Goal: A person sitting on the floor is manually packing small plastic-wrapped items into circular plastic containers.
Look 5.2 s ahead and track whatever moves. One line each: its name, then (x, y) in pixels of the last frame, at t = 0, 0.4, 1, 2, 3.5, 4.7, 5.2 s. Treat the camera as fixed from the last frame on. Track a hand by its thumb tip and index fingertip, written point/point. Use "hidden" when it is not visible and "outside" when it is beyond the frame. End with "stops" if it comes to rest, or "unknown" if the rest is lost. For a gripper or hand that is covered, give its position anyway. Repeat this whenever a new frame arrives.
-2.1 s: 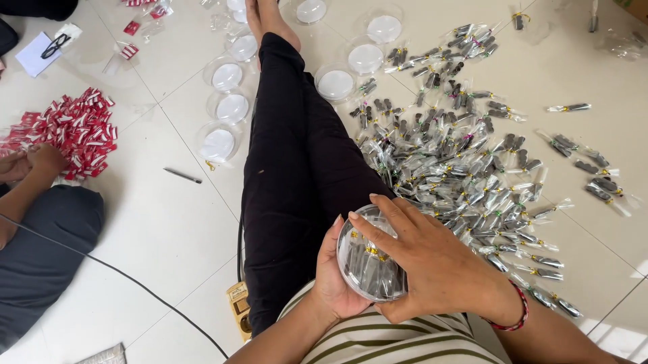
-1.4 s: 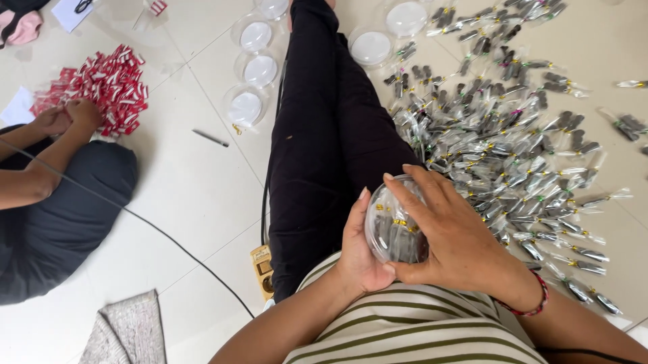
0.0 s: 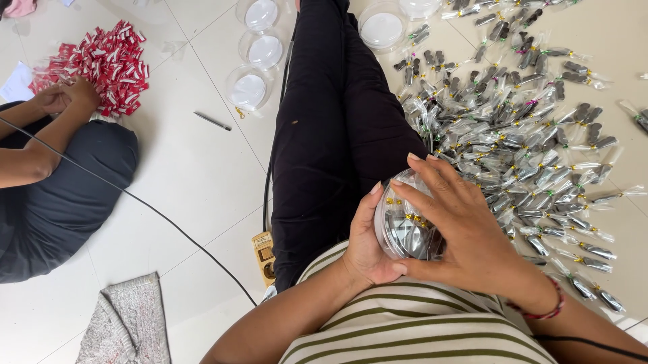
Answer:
clear round container filled with wrapped items: (409, 219) (415, 223) (407, 219) (422, 223) stops
clear round plastic lid: (414, 216) (419, 219) (412, 216) (426, 220) stops
right hand: (399, 268)/(395, 187) (406, 290)/(384, 207) (394, 258)/(380, 190) (423, 295)/(400, 180) (411, 274)/(410, 171) (427, 282)/(401, 186) (409, 269)/(412, 172)

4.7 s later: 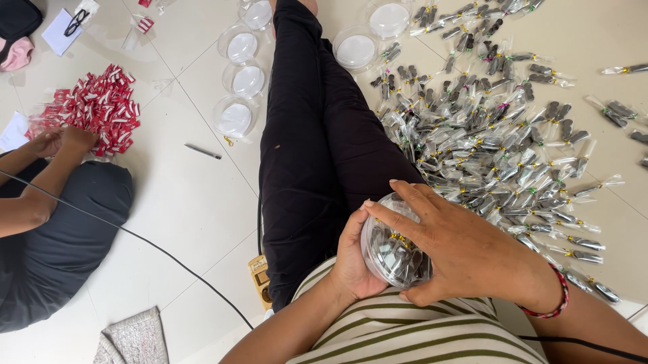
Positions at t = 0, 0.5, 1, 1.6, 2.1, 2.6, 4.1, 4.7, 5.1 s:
right hand: (410, 296)/(374, 206) (391, 285)/(383, 191) (393, 291)/(388, 185) (435, 296)/(378, 209) (403, 290)/(388, 188) (384, 273)/(400, 181) (397, 281)/(392, 182) (425, 305)/(391, 186) (416, 294)/(383, 191)

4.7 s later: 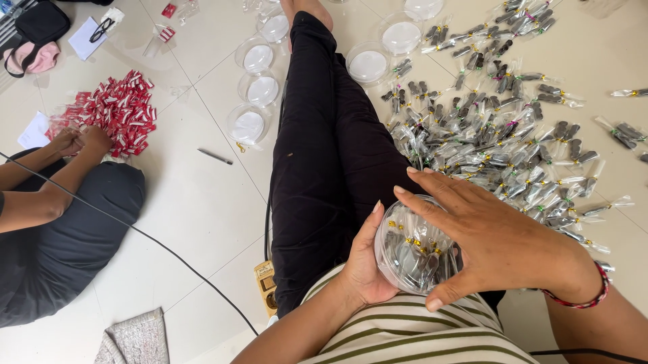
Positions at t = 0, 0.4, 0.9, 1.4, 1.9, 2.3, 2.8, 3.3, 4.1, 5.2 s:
clear round container filled with wrapped items: (417, 247) (412, 251) (410, 249) (420, 250) (417, 255) (423, 250) (464, 195) (560, 184) outside hidden
clear round plastic lid: (420, 244) (415, 246) (414, 245) (423, 245) (421, 251) (429, 247) (466, 192) (563, 173) outside hidden
left hand: (377, 205)/(426, 210) (379, 207)/(420, 212) (378, 209)/(420, 211) (384, 206)/(431, 210) (381, 211)/(424, 213) (385, 213)/(427, 213) (396, 160)/(447, 166) (378, 189)/(385, 184) (361, 195)/(369, 191) (369, 226)/(376, 227)
right hand: (432, 313)/(402, 194) (423, 302)/(393, 198) (406, 286)/(405, 191) (430, 315)/(402, 197) (422, 304)/(391, 204) (416, 300)/(407, 195) (466, 196)/(491, 138) (591, 177)/(596, 186) outside (396, 113)/(382, 77)

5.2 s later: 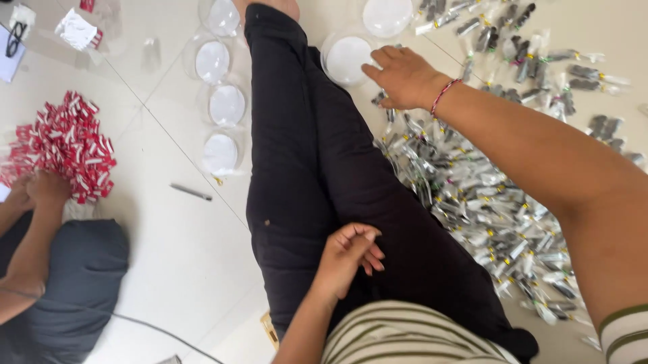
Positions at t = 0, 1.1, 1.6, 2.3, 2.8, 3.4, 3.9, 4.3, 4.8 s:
clear round container with white liner: (348, 60) (404, 152) (412, 229) (406, 227) (415, 224) (410, 228) (404, 220) stops
clear round plastic lid: (348, 57) (407, 148) (418, 228) (560, 183) (610, 213) (600, 222) (580, 197) hidden hidden
small plastic-wrapped dark item with gold tie: hidden hidden hidden hidden hidden hidden hidden (451, 202) (487, 194)
left hand: (370, 234)/(377, 234) (364, 192)/(384, 191) (388, 199)/(420, 210) (368, 228)/(400, 213) (380, 226)/(403, 211) (380, 246)/(400, 196) (374, 239)/(391, 193) (375, 234)/(386, 190) (375, 234)/(386, 193)
right hand: (386, 103)/(367, 65) (399, 186)/(394, 111) (410, 268)/(416, 181) (574, 185)/(535, 135) (636, 199)/(601, 178) (616, 212)/(600, 201) (563, 192)/(567, 185) (449, 212)/(447, 194) (486, 205)/(488, 191)

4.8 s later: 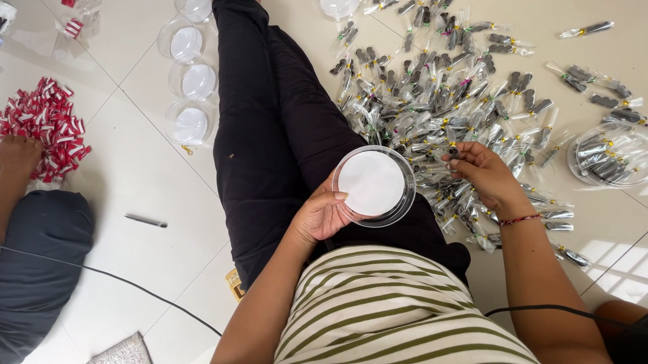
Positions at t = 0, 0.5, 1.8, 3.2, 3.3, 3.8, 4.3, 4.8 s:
small plastic-wrapped dark item with gold tie: (453, 154) (451, 158) (464, 147) (387, 178) (384, 182) (383, 187) (387, 183) (387, 181)
left hand: (344, 196)/(353, 157) (346, 194)/(348, 150) (342, 196)/(346, 155) (392, 206)/(383, 175) (389, 203)/(383, 174) (376, 199)/(381, 179) (384, 203)/(388, 174) (376, 196)/(385, 175)
right hand: (452, 163)/(453, 150) (457, 160)/(450, 144) (485, 129)/(444, 133) (399, 177)/(397, 176) (395, 182)/(392, 180) (396, 190)/(390, 191) (399, 181)/(398, 182) (400, 182)/(394, 186)

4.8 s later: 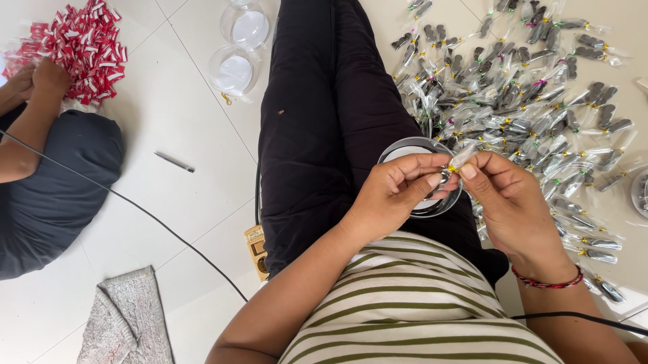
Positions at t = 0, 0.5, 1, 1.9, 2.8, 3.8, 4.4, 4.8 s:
small plastic-wrapped dark item with gold tie: (451, 169) (449, 164) (445, 160) (441, 163) (441, 172) (438, 167) (428, 159) (423, 163)
left hand: (435, 182)/(448, 162) (438, 182)/(451, 145) (435, 180)/(441, 154) (435, 183)/(436, 163) (444, 190)/(443, 168) (430, 173)/(436, 160) (423, 164)/(426, 151) (417, 168)/(427, 150)
right hand: (465, 172)/(456, 175) (457, 174)/(445, 160) (452, 172)/(458, 166) (454, 176)/(459, 154) (446, 186)/(448, 177) (451, 172)/(445, 169) (435, 164)/(432, 155) (431, 164)/(433, 149)

